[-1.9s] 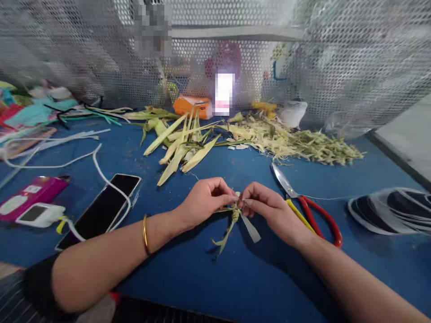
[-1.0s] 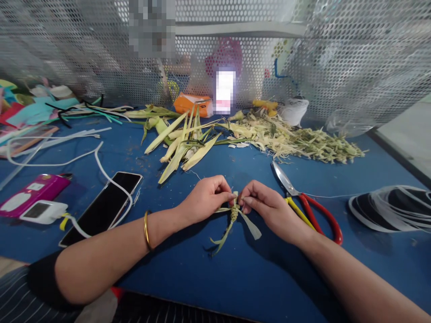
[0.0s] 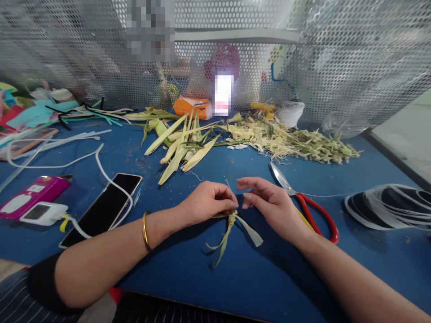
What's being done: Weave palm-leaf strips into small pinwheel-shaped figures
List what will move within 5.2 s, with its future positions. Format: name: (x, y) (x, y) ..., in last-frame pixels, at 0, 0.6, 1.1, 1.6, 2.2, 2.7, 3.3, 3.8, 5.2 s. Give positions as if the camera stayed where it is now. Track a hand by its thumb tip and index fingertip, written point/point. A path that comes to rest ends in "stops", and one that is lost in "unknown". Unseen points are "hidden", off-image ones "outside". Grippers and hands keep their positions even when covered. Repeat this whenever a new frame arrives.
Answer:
woven palm-leaf figure: (232, 218) (233, 218) (231, 214) (230, 210) (232, 211) (231, 211) (227, 210) (231, 210) (235, 211)
left hand: (238, 205)/(237, 207) (241, 204)/(236, 205) (240, 197)/(231, 197) (236, 199)/(231, 196) (234, 203)/(231, 202) (232, 200)/(231, 199) (222, 192)/(226, 196) (229, 195)/(232, 202) (223, 197)/(228, 205)
right hand: (244, 194)/(237, 184) (238, 201)/(233, 199) (240, 201)/(235, 209) (238, 207)/(237, 216) (243, 196)/(231, 193) (241, 200)/(230, 196) (240, 201)/(230, 192) (238, 199)/(236, 205) (246, 195)/(249, 205)

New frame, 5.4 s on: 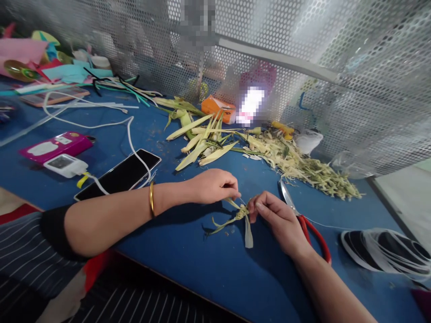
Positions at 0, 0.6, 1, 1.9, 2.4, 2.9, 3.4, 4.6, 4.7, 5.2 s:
woven palm-leaf figure: (242, 212) (235, 218) (235, 219) (246, 203) (240, 197) (230, 177) (228, 171) (257, 165) stops
red and yellow handled scissors: (293, 208) (293, 208) (293, 208) (293, 208) (293, 208) (293, 215) (283, 197) (286, 203) (285, 201) (278, 197)
left hand: (238, 194)/(234, 200) (246, 200)/(239, 208) (248, 200)/(243, 204) (252, 204)/(247, 209) (247, 202)/(244, 205) (237, 176)/(231, 184) (234, 169)/(227, 175) (261, 167)/(254, 173) stops
right hand: (257, 202)/(257, 213) (248, 209)/(250, 221) (244, 214)/(248, 224) (261, 204)/(258, 213) (272, 193)/(267, 199) (296, 229)/(298, 225) (288, 210)/(287, 195) (283, 206)/(275, 205) (279, 206)/(274, 205) (267, 205)/(263, 198)

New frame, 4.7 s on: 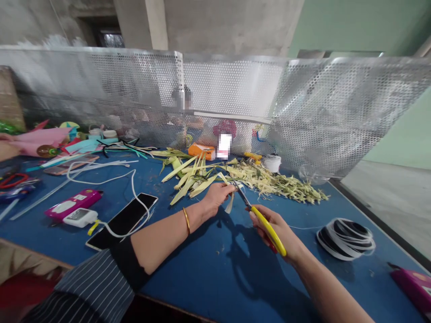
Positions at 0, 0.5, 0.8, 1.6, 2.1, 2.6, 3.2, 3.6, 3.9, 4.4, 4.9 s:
woven palm-leaf figure: (233, 188) (232, 189) (233, 187) (228, 182) (224, 179) (245, 196) (260, 204) (253, 208) (255, 210) (255, 210) (247, 197)
red and yellow handled scissors: (251, 209) (249, 209) (254, 206) (254, 207) (262, 200) (265, 203) (287, 200) (277, 201) (272, 205) (269, 207) (272, 205)
left hand: (236, 189)/(232, 194) (237, 188)/(233, 193) (239, 186)/(234, 191) (229, 180)/(228, 179) (228, 176)/(224, 174) (250, 198)/(249, 187) (249, 212)/(242, 204) (244, 201)/(244, 201) (254, 216)/(260, 204) (256, 216)/(259, 206) (251, 200)/(249, 198)
right hand: (246, 213)/(250, 217) (242, 217)/(244, 214) (249, 208)/(248, 207) (251, 216)/(248, 206) (255, 211)/(256, 200) (258, 202)/(255, 208) (268, 201)/(271, 192) (260, 206)/(264, 194) (260, 207)/(259, 202) (259, 209)/(259, 207) (258, 206)/(260, 202)

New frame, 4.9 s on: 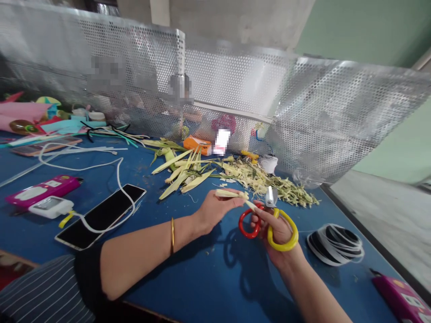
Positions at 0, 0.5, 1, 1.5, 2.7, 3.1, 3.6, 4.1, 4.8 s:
woven palm-leaf figure: (242, 197) (222, 173) (226, 178) (227, 177) (223, 176) (240, 200) (251, 212) (251, 214) (231, 187)
red and yellow handled scissors: (270, 208) (250, 214) (253, 213) (253, 214) (249, 215) (262, 203) (266, 204) (263, 206) (266, 208)
left hand: (247, 201)/(245, 198) (221, 171)/(221, 171) (227, 176)/(226, 176) (226, 175)/(226, 175) (227, 178)/(225, 177) (235, 202)/(241, 188) (245, 202)/(240, 205) (252, 215)/(252, 210) (232, 185)/(230, 186)
right hand: (254, 208)/(255, 203) (254, 228)/(240, 210) (246, 222)/(242, 209) (245, 221)/(242, 212) (242, 224)/(239, 210) (251, 211)/(256, 201) (250, 212)/(258, 202) (248, 215)/(256, 201) (254, 217)/(258, 200)

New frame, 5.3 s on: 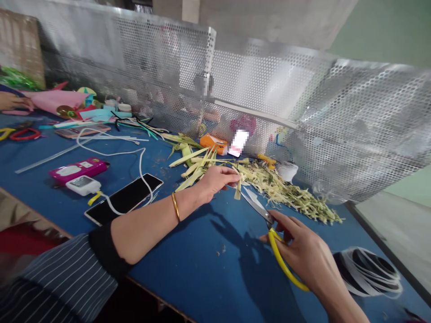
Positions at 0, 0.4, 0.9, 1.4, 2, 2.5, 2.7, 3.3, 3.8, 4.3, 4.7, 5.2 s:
woven palm-leaf figure: (238, 179) (242, 180) (258, 214) (266, 217) (255, 206) (249, 190) (249, 191) (249, 193) (250, 193) (254, 198) (262, 215) (261, 221)
red and yellow handled scissors: (269, 223) (284, 216) (280, 216) (286, 210) (279, 211) (267, 220) (266, 221) (265, 220) (266, 219) (280, 212) (283, 213) (277, 219)
left hand: (240, 177)/(239, 178) (240, 174)/(240, 177) (258, 211)/(259, 217) (250, 210)/(255, 209) (257, 206)/(255, 206) (247, 191)/(248, 191) (249, 192)/(248, 193) (250, 193)/(249, 194) (251, 192)/(249, 193) (254, 193)/(253, 197) (265, 218)/(264, 217) (269, 229)/(267, 229)
right hand: (268, 233)/(267, 214) (272, 221)/(279, 207) (263, 222)/(271, 204) (269, 216)/(276, 210) (269, 213)/(270, 208) (256, 227)/(258, 218) (255, 226)/(255, 218) (255, 223)/(252, 217) (256, 223)/(253, 219) (264, 216)/(269, 205) (267, 216)/(273, 205) (262, 222)/(268, 207)

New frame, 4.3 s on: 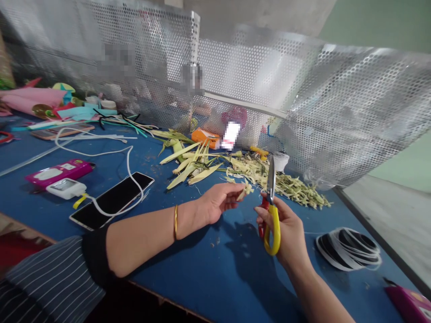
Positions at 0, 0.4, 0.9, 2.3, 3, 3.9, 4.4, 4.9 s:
woven palm-leaf figure: (246, 189) (254, 206) (253, 212) (235, 173) (237, 181) (250, 197) (248, 200) (246, 198)
red and yellow handled scissors: (271, 201) (273, 202) (267, 208) (265, 212) (266, 207) (258, 229) stops
left hand: (245, 185)/(244, 189) (257, 208)/(255, 207) (260, 218)/(258, 219) (241, 178)/(239, 174) (242, 178)/(239, 181) (259, 200)/(255, 201) (260, 208)/(252, 203) (254, 206)/(250, 209)
right hand: (255, 207)/(260, 196) (258, 206)/(264, 195) (254, 212)/(260, 198) (256, 218)/(252, 206) (259, 210)/(266, 203) (247, 212)/(248, 221) (243, 215)/(250, 224) (254, 213)/(255, 221)

